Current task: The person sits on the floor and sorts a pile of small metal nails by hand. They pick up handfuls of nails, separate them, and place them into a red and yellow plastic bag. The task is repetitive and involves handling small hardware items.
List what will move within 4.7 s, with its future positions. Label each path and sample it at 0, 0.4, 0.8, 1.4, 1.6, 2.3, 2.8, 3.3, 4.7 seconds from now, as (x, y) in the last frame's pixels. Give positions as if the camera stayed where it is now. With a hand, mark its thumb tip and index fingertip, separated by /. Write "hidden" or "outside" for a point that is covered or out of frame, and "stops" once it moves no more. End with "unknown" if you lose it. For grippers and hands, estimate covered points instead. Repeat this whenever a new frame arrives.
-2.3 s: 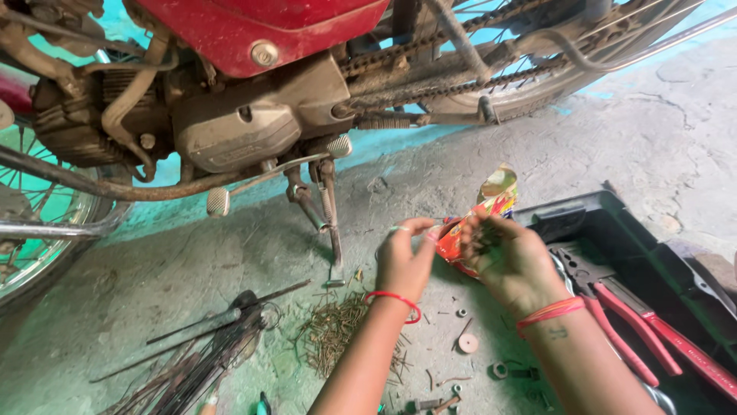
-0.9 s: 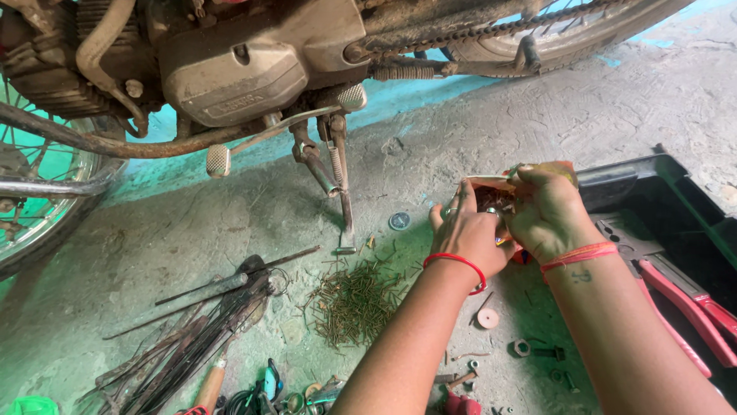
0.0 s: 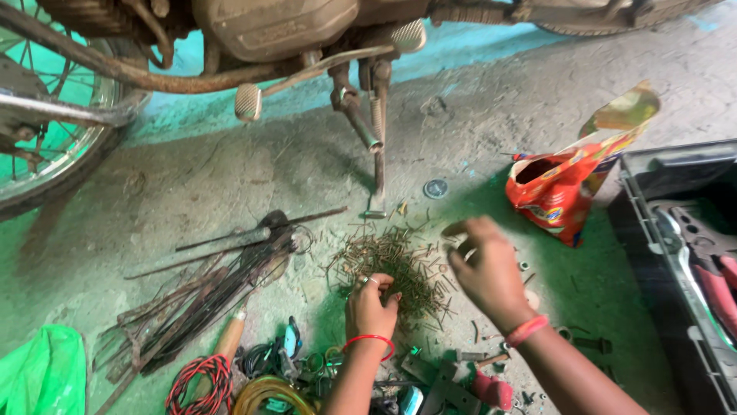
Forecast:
handful of small rusty nails: hidden hidden (427, 266) hidden hidden hidden (441, 309) hidden hidden
left hand: (398, 293)/(388, 280) (390, 291)/(378, 283) (390, 284)/(380, 286) (406, 314)/(389, 307) (403, 313)/(388, 308) (395, 313)/(383, 311) (380, 302)/(378, 308) (378, 302)/(379, 308) (372, 303)/(380, 310)
right hand: (453, 250)/(449, 233) (409, 279)/(414, 270) (425, 253)/(420, 257) (438, 319)/(455, 304) (439, 315)/(450, 303) (436, 321)/(445, 316) (437, 304)/(431, 305) (426, 327)/(434, 324) (418, 341)/(420, 342)

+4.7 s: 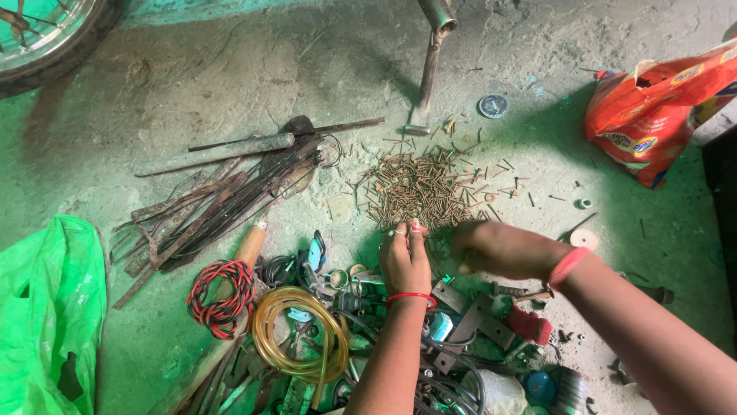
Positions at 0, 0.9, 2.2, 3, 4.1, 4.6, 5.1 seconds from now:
handful of small rusty nails: hidden hidden (483, 252) hidden hidden (457, 204) (451, 203)
right hand: (462, 266)/(464, 268) (440, 251)/(443, 250) (478, 236)/(468, 238) (441, 272)/(443, 270) (446, 224)/(455, 211) (448, 222)/(451, 197) (453, 220)/(450, 201)

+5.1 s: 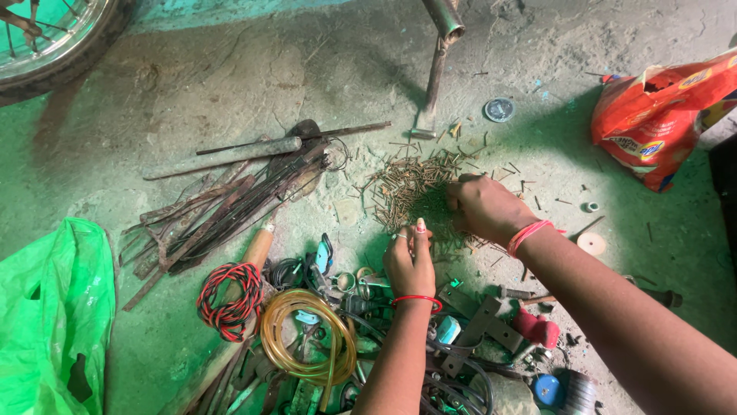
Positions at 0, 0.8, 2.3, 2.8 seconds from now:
red and yellow plastic bag: (653, 120) (653, 120) (697, 101) (720, 79)
handful of small rusty nails: (458, 207) (518, 197) hidden hidden
left hand: (421, 223)/(426, 235) (445, 206)/(442, 210) outside (479, 155)/(469, 138)
right hand: (460, 224)/(458, 206) (501, 177)/(527, 179) outside/(734, 9) (534, 172)/(539, 135)

